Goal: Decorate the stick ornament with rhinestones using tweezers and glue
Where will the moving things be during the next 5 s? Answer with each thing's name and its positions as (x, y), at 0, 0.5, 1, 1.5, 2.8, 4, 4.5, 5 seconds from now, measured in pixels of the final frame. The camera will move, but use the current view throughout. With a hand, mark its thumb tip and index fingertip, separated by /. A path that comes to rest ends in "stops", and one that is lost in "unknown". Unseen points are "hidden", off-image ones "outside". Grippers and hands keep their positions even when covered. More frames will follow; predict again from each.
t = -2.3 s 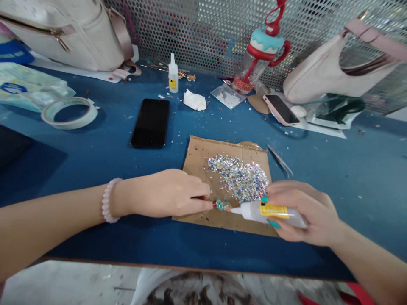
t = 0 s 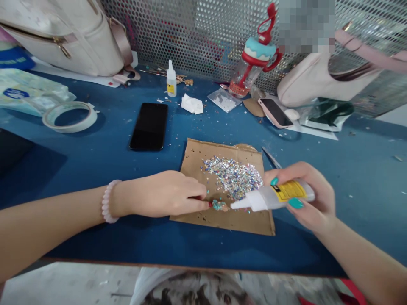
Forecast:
glue bottle with yellow label: (280, 195) (317, 162) (370, 110) (317, 118) (300, 131) (326, 125) (300, 130) (293, 133)
stick ornament with turquoise head: (217, 205) (216, 205) (213, 200) (206, 182) hidden (180, 72) (179, 86) (178, 97)
left hand: (208, 206)/(196, 207) (202, 206)/(203, 205) (188, 196)/(188, 197) (177, 175)/(175, 180) unknown
right hand: (287, 198)/(274, 184) (312, 177)/(303, 149) (349, 122)/(353, 114) (308, 128)/(317, 116) (292, 139)/(296, 129) (319, 127)/(317, 124) (292, 137)/(296, 128) (286, 139)/(289, 130)

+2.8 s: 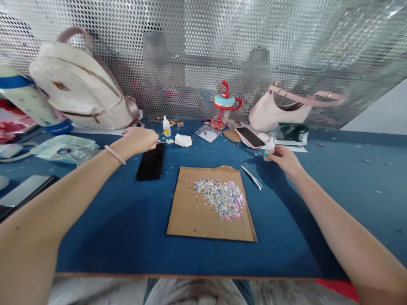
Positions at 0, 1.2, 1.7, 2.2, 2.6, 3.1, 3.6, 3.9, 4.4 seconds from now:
glue bottle with yellow label: (269, 150) (288, 143) (268, 149) stops
stick ornament with turquoise head: hidden (172, 122) (172, 130) (172, 137) (170, 141) (174, 154) (207, 227) (213, 233) (213, 228)
metal tweezers: (252, 177) (252, 177) (252, 177) (252, 177) (252, 177) (252, 177) (252, 177) (252, 177) (245, 170)
right hand: (265, 157)/(267, 148) (284, 145)/(283, 143) (264, 155)/(266, 148) (261, 158)/(263, 150) (261, 157)/(262, 149) (261, 157)/(262, 149) (263, 156)/(266, 147) (278, 149)/(283, 138) (247, 172)/(251, 174)

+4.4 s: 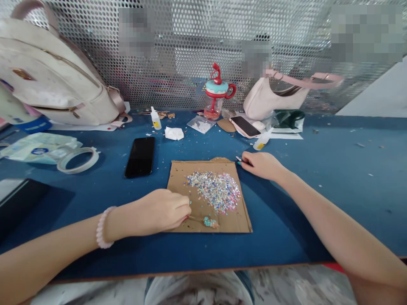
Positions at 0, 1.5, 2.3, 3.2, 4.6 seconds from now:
metal tweezers: (240, 160) (241, 178) (229, 193) (219, 195) (213, 193)
left hand: (186, 213)/(180, 218) (186, 218)/(181, 221) (186, 219)/(183, 224) (181, 219)/(181, 225) (177, 216)/(180, 222)
right hand: (242, 163)/(247, 164) (236, 182)/(236, 179) (222, 197)/(220, 200) (214, 197)/(214, 198) (204, 196)/(204, 196)

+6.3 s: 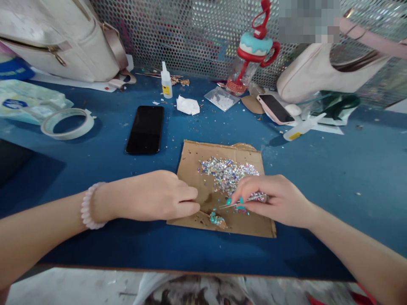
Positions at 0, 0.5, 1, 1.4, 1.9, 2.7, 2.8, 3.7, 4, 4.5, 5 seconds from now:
metal tweezers: (238, 204) (249, 207) (249, 208) stops
right hand: (240, 201)/(242, 205) (243, 210)/(246, 215) (242, 209)/(244, 215) (241, 209)/(243, 215) (242, 210)/(243, 216) (243, 210)/(247, 220) stops

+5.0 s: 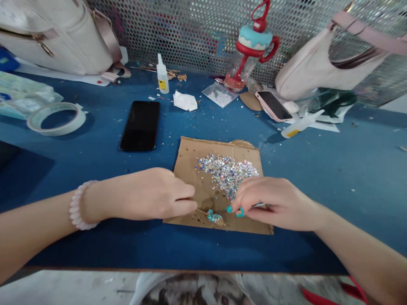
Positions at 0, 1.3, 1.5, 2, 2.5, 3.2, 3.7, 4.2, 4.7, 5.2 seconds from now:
metal tweezers: (250, 207) (251, 208) (251, 208) (250, 202) (258, 202) (262, 214) (261, 208) stops
right hand: (242, 205)/(246, 217) (242, 206)/(246, 219) (241, 207)/(244, 219) (245, 205)/(248, 208) (252, 206)/(252, 203) (250, 221)/(246, 223) (254, 214)/(251, 216) (249, 208)/(249, 212) (249, 209)/(247, 214) (249, 213)/(248, 217)

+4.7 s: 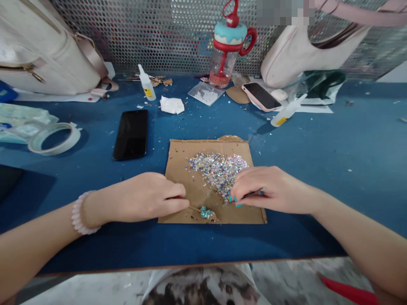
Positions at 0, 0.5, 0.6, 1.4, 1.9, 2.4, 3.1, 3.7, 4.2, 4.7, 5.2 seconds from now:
metal tweezers: (245, 196) (246, 198) (245, 199) (246, 201) (245, 200) (246, 202) (247, 205) (245, 204) (245, 201) (244, 205) (250, 202)
right hand: (236, 201)/(237, 206) (235, 204)/(237, 208) (236, 205)/(237, 209) (235, 207)/(238, 212) (234, 205)/(237, 209) (236, 207)/(239, 211) (236, 209)/(239, 215) (237, 208)/(238, 214) (237, 207)/(238, 212) (234, 211)/(234, 215) (236, 208)/(233, 212)

